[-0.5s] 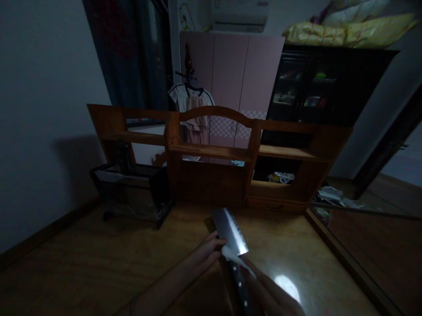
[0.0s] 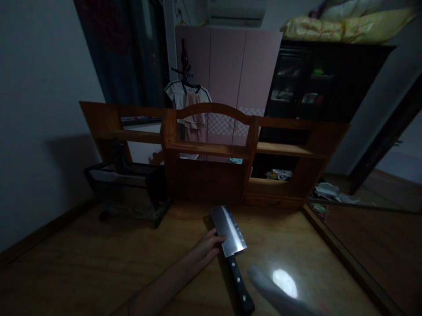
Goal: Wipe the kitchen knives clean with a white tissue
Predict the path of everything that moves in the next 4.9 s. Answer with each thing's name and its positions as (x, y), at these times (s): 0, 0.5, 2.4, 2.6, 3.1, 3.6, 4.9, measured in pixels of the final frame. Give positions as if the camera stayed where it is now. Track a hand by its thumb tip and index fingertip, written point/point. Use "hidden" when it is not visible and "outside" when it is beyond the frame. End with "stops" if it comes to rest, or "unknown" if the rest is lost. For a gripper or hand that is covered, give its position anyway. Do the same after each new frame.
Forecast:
white tissue: (257, 259) (286, 261) (228, 254) (227, 258) (235, 268) (233, 264) (237, 279)

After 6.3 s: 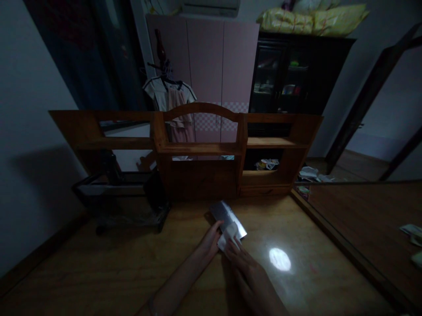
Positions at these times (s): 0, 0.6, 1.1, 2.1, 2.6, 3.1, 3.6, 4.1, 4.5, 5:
white tissue: (229, 236) (231, 240) (233, 244) (242, 261) (230, 241) (238, 257) (241, 260) (229, 242) (240, 260) (230, 243)

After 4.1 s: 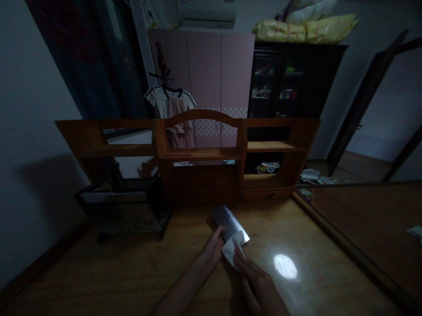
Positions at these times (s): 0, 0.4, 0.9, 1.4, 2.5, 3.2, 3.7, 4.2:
white tissue: (233, 248) (244, 268) (233, 249) (235, 248) (238, 264) (233, 250) (233, 248) (235, 243)
right hand: (245, 279)/(234, 256) (263, 303)/(248, 281) (243, 284)/(230, 258) (247, 285)/(231, 259) (247, 293)/(235, 274) (243, 280)/(231, 260) (242, 283)/(231, 263) (242, 276)/(232, 253)

